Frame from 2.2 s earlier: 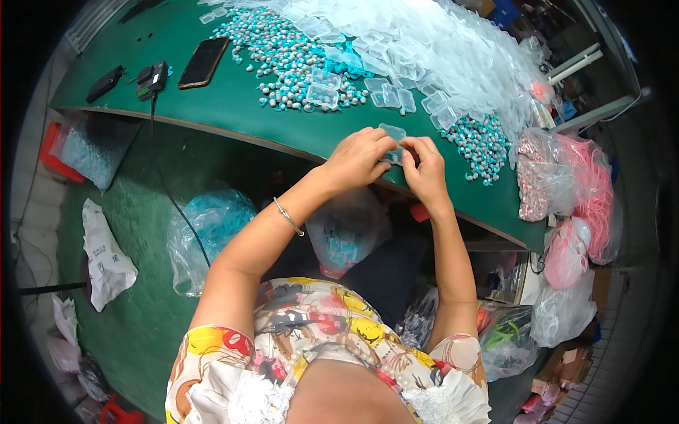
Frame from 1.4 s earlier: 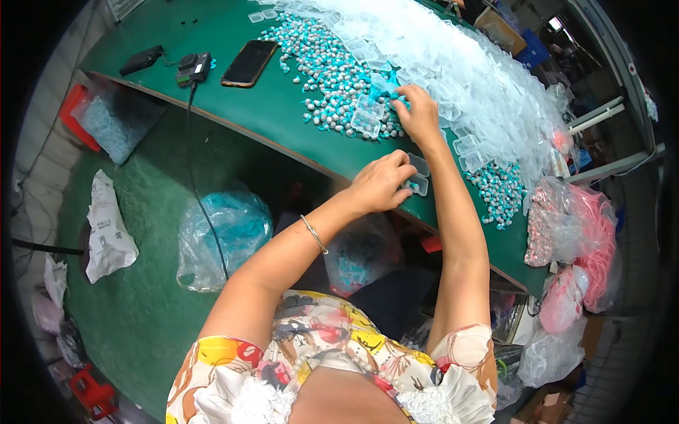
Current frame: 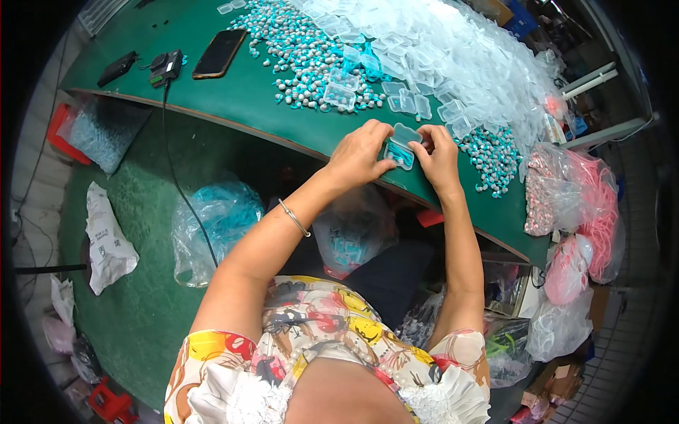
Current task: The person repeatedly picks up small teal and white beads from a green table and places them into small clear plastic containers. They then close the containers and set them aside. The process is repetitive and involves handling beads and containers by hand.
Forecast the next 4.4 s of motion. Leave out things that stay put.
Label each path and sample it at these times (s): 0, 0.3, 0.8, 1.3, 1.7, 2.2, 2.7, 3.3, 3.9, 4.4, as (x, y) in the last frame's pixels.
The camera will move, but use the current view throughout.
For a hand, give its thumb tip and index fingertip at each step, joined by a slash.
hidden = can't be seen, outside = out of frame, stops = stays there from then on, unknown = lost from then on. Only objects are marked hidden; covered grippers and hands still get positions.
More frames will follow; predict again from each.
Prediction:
clear plastic hinged case: (402, 146) (402, 149) (398, 155) (398, 159) (401, 218) hidden hidden hidden hidden hidden
clear plastic hinged case: (415, 104) (415, 104) (415, 104) (415, 104) (410, 101) (423, 133) (434, 167) (418, 165) (418, 162) (412, 155)
teal and white bead: hidden hidden hidden hidden hidden hidden hidden hidden (432, 178) (414, 168)
left hand: (393, 163)/(390, 138) (392, 164)/(391, 145) (393, 161)/(394, 141) (391, 155)/(383, 151) (395, 222)/(390, 211) (407, 137)/(410, 125) (415, 131)/(420, 127) (399, 154)/(400, 147) (411, 171)/(408, 164) (406, 177)/(402, 164)
right hand: (411, 144)/(420, 131) (414, 145)/(422, 139) (407, 168)/(410, 155) (395, 165)/(397, 153) (406, 111)/(410, 97) (450, 109)/(452, 102) (447, 162)/(451, 151) (477, 185)/(480, 183) (431, 178)/(434, 172) (418, 169)/(418, 163)

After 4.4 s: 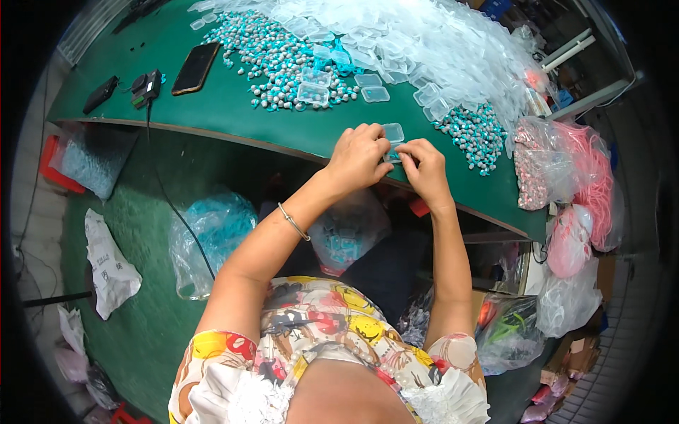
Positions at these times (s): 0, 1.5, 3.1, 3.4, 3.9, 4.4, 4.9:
clear plastic hinged case: (393, 143) (372, 133) (371, 134) (371, 134) (375, 141) stops
teal plastic clip: hidden (351, 69) (374, 142) (374, 142) (375, 145) (375, 146) hidden
left hand: (389, 165)/(384, 153) (369, 157)/(365, 140) (363, 154)/(364, 136) (363, 153)/(363, 135) (365, 156)/(372, 117) (365, 156)/(372, 124) (367, 152)/(371, 135)
right hand: (400, 156)/(400, 150) (356, 76)/(357, 61) (390, 132)/(384, 125) (381, 125)/(378, 114) (394, 131)/(391, 122) (395, 154)/(390, 143) (382, 152)/(384, 133)

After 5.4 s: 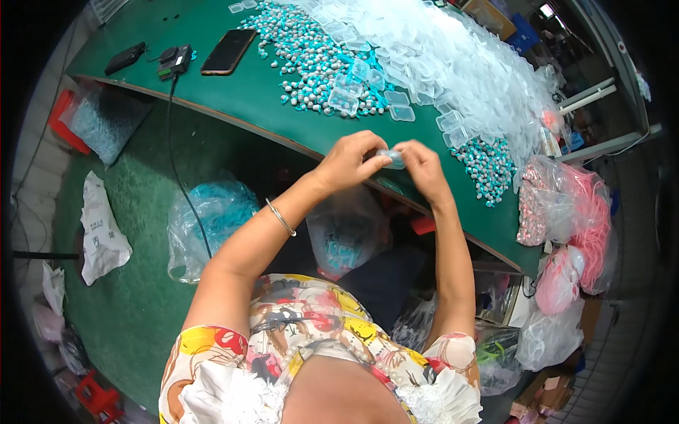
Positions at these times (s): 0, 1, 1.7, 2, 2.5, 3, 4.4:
clear plastic hinged case: (399, 106) (422, 146) (419, 160) (419, 160) (419, 160) (419, 156) (405, 149)
teal and white bead: hidden hidden hidden hidden (392, 135) (401, 156) hidden
left hand: (386, 162)/(382, 151) (377, 112)/(378, 106) (378, 126)/(377, 124) (383, 130)/(382, 125) (389, 137)/(391, 128) (400, 159)/(402, 151) (401, 159)/(397, 153)
right hand: (398, 154)/(397, 149) (432, 148)/(432, 150) (451, 177)/(454, 185) (438, 191)/(441, 186) (460, 246)/(463, 245) (431, 168)/(439, 154) (433, 153)/(435, 148)

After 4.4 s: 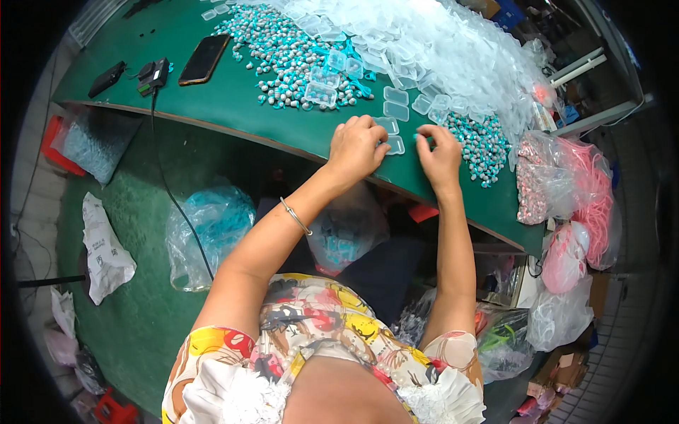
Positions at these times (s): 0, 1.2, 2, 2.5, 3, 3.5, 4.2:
clear plastic hinged case: (389, 136) (376, 143) (374, 141) (377, 149) (379, 159) hidden hidden
clear plastic hinged case: (396, 104) (396, 104) (396, 104) (396, 104) (396, 104) (395, 104) (375, 144)
teal plastic clip: hidden (375, 97) (374, 144) (376, 148) hidden hidden hidden
left hand: (386, 146)/(382, 140) (368, 164)/(369, 139) (365, 163)/(366, 138) (370, 157)/(371, 134) (372, 159)/(364, 157) (362, 138)/(361, 130) (350, 122)/(350, 120)
right hand: (420, 136)/(421, 131) (387, 106)/(385, 96) (392, 127)/(389, 118) (387, 153)/(388, 137) (384, 133)/(381, 129) (390, 119)/(402, 89) (409, 146)/(414, 136)

